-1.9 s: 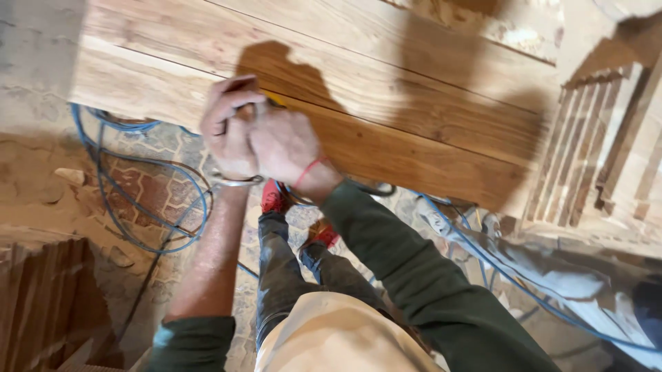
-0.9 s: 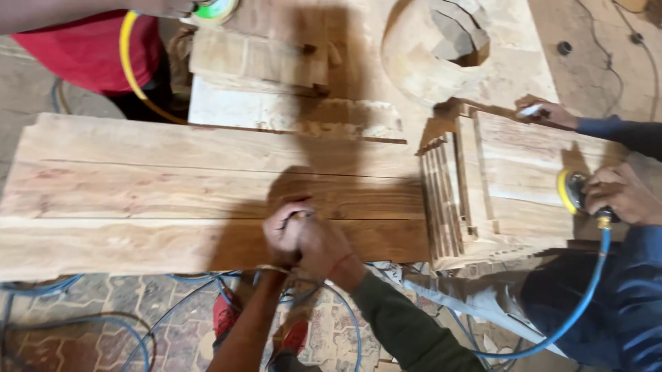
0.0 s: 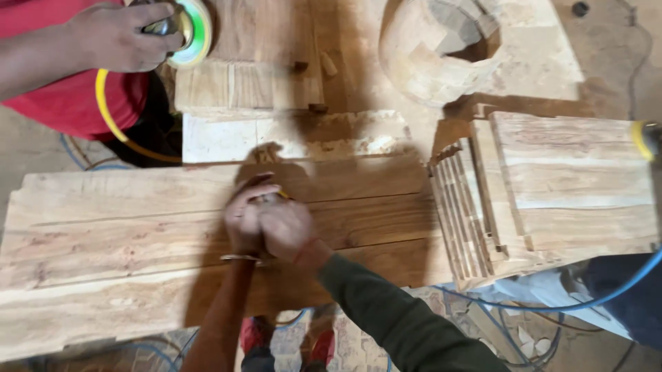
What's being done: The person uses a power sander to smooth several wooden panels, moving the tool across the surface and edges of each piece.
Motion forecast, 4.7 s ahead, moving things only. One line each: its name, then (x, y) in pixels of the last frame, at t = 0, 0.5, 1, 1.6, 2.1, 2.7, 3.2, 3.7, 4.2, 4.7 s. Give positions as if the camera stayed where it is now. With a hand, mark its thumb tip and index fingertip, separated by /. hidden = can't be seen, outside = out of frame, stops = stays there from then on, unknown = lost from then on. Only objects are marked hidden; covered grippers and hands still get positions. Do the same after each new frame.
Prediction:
yellow and black air sander: (267, 205) (303, 191) (377, 179) (195, 152) (297, 147) (397, 160) (266, 160) (294, 157) (390, 158) (377, 159)
left hand: (255, 201)/(270, 190) (306, 189)/(318, 182) (394, 163)/(404, 163) (187, 139)/(201, 131) (297, 130)/(309, 127) (411, 144)/(423, 145) (257, 144)/(270, 139) (295, 134)/(307, 132) (412, 131)/(422, 132) unknown
right hand: (265, 217)/(263, 212) (308, 207)/(308, 200) (376, 193)/(386, 176) (192, 169)/(202, 170) (297, 155)/(298, 151) (390, 160)/(397, 149) (268, 176)/(265, 173) (293, 163)/(298, 154) (394, 156)/(401, 147) (378, 147)/(382, 140)

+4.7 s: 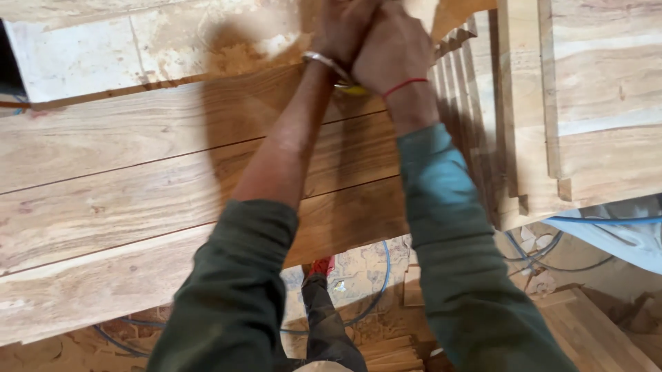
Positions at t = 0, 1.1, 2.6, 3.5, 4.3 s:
yellow and black air sander: (360, 64) (394, 114) (302, 266) (251, 314) (231, 214)
right hand: (360, 42)/(366, 27) (378, 97)/(398, 68) (304, 274)/(307, 251) (281, 318)/(268, 300) (234, 223)/(242, 180)

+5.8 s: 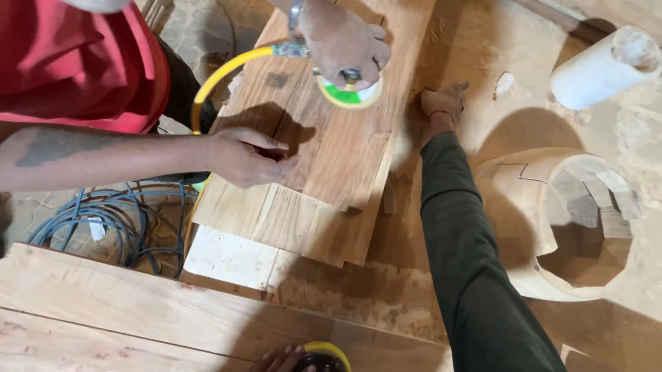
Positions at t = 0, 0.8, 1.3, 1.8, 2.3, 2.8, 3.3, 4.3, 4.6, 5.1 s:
yellow and black air sander: hidden (319, 364) (343, 347) stops
small dark metal scraper: hidden (391, 180) outside outside outside outside outside outside outside outside
right hand: (425, 92)/(450, 89) (403, 187)/(406, 172) outside outside outside outside outside outside outside outside

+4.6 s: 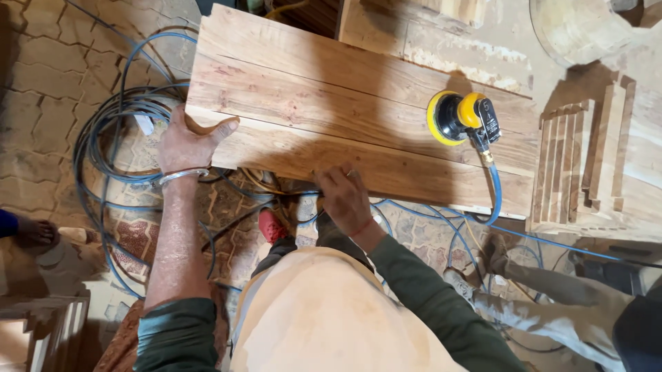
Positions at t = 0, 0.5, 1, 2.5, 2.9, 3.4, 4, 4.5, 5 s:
small dark metal scraper: (325, 176) (327, 185) (345, 197) (334, 196) (359, 202) (355, 190) (372, 183) (354, 189) (350, 190)
left hand: (238, 125)/(193, 112) (239, 132)/(197, 119) (238, 132)/(196, 118) (229, 135)/(192, 123) (173, 144)/(188, 142) (224, 183)/(230, 172) (295, 192)/(294, 182) (293, 193)/(287, 177) (295, 191)/(292, 179)
right hand: (329, 190)/(319, 179) (327, 188)/(318, 179) (361, 203)/(343, 196) (330, 207)/(332, 200) (356, 203)/(352, 202) (362, 184)/(354, 192) (370, 186)/(366, 183) (360, 195)/(350, 186) (359, 200)/(347, 186)

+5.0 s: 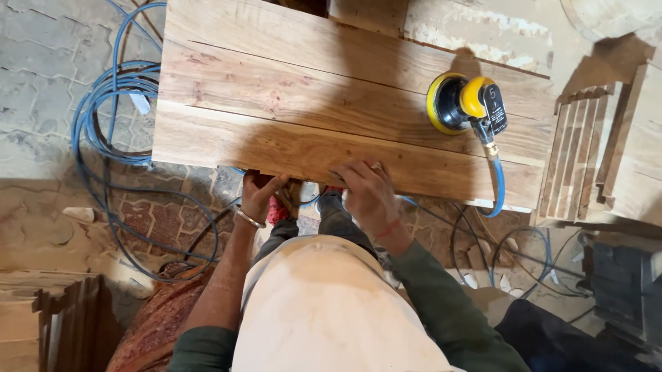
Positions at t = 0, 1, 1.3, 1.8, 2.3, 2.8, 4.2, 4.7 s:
yellow and black air sander: (464, 102) (464, 102) (464, 102) (464, 102) (464, 102) (464, 102) (398, 143) (325, 151)
small dark metal scraper: (339, 174) (347, 192) (355, 108) (342, 113) (337, 120) (333, 137) (542, 30) (542, 30)
left hand: (284, 178)/(281, 165) (279, 178)/(276, 165) (278, 176)/(278, 166) (278, 183)/(272, 168) (280, 184)/(275, 173) (277, 183)/(275, 171) (441, 142)/(443, 114) (338, 147)/(349, 137)
right hand: (350, 184)/(335, 170) (358, 193)/(346, 185) (359, 108)/(352, 100) (358, 115)/(350, 108) (350, 124)/(342, 116) (348, 141)/(339, 128) (394, 149)/(396, 127) (321, 172)/(322, 162)

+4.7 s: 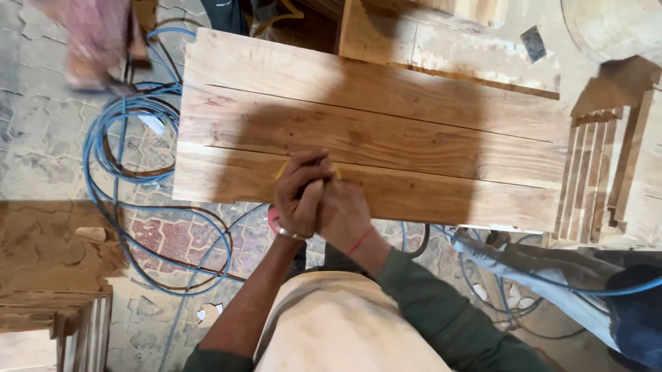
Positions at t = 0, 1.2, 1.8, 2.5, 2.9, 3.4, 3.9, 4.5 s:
yellow and black air sander: (310, 182) (353, 162) (461, 141) (406, 60) (476, 57) (586, 96) (573, 144) (473, 208)
left hand: (320, 182)/(330, 172) (350, 161)/(356, 150) (493, 134)/(504, 132) (421, 41)/(431, 38) (477, 48)/(488, 46) (622, 85)/(630, 90) (615, 137)/(624, 143) (488, 203)/(498, 203)
right hand: (306, 204)/(307, 194) (322, 196)/(324, 189) (447, 157)/(460, 146) (395, 77)/(395, 71) (450, 70)/(453, 64) (575, 98)/(594, 92) (553, 150)/(570, 149) (438, 214)/(443, 212)

